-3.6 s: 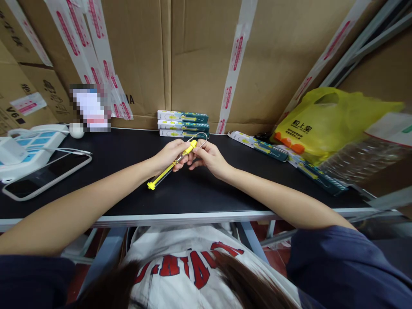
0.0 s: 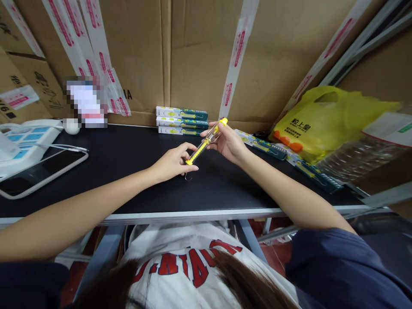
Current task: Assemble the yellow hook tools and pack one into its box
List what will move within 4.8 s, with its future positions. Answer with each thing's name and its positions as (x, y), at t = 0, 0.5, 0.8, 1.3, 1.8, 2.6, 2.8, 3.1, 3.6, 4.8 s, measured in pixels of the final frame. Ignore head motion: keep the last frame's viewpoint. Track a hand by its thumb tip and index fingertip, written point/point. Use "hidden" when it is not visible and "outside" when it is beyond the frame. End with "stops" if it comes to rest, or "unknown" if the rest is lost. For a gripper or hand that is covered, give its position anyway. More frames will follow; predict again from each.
yellow hook tool with clear tube: (206, 142) (215, 138) (216, 138) (215, 139) (213, 140) (221, 133) (222, 133) (228, 132) (224, 135) (197, 154)
left hand: (198, 170)/(197, 153) (195, 171)/(196, 169) (196, 171)/(188, 174) (201, 172)/(190, 172) (199, 164)/(191, 169) (203, 166)/(197, 174) (201, 169)/(196, 178) (202, 180)/(190, 190) (200, 181)/(187, 189) (202, 158)/(209, 147)
right hand: (218, 120)/(210, 125) (228, 112)/(219, 118) (228, 112)/(218, 120) (230, 112)/(220, 121) (230, 113)/(220, 122) (239, 105)/(227, 114) (239, 105)/(226, 114) (243, 100)/(230, 109) (240, 103)/(227, 116) (210, 131)/(196, 135)

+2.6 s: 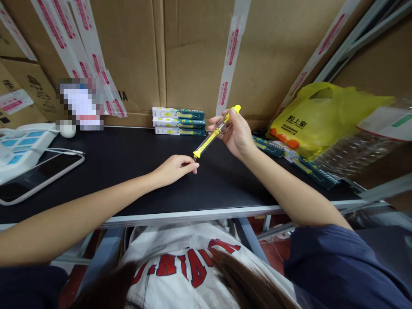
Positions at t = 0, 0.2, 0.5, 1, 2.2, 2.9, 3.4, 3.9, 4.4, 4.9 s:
yellow hook tool with clear tube: (216, 132) (218, 133) (224, 131) (220, 135) (193, 154) (174, 143) (175, 148) (179, 152) (177, 148) (175, 147)
long white and teal box: (257, 143) (257, 143) (257, 143) (257, 143) (257, 143) (246, 145) (213, 157) stops
left hand: (199, 166)/(194, 174) (198, 169)/(193, 179) (199, 180)/(188, 190) (197, 181)/(185, 189) (198, 158)/(205, 147) (175, 150)/(177, 142) (180, 151)/(179, 150) (182, 157)/(183, 154) (190, 155)/(186, 144) (190, 149)/(185, 148)
right hand: (233, 104)/(222, 114) (233, 104)/(221, 113) (238, 99)/(225, 109) (235, 102)/(222, 115) (205, 131)/(192, 135) (222, 141)/(226, 136) (196, 162)/(193, 154) (197, 159)/(193, 149) (196, 155)/(189, 139) (195, 158)/(188, 141)

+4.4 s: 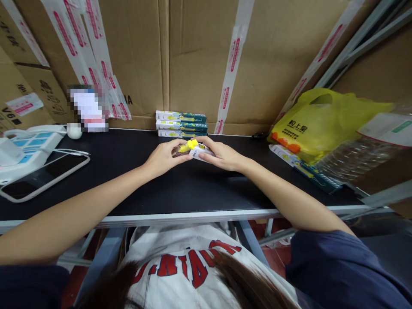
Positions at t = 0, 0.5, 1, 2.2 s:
long white and teal box: (216, 158) (214, 158) (214, 158) (230, 150)
right hand: (199, 157)/(192, 142) (198, 160)/(190, 143) (198, 158)/(192, 142) (199, 157)/(200, 145)

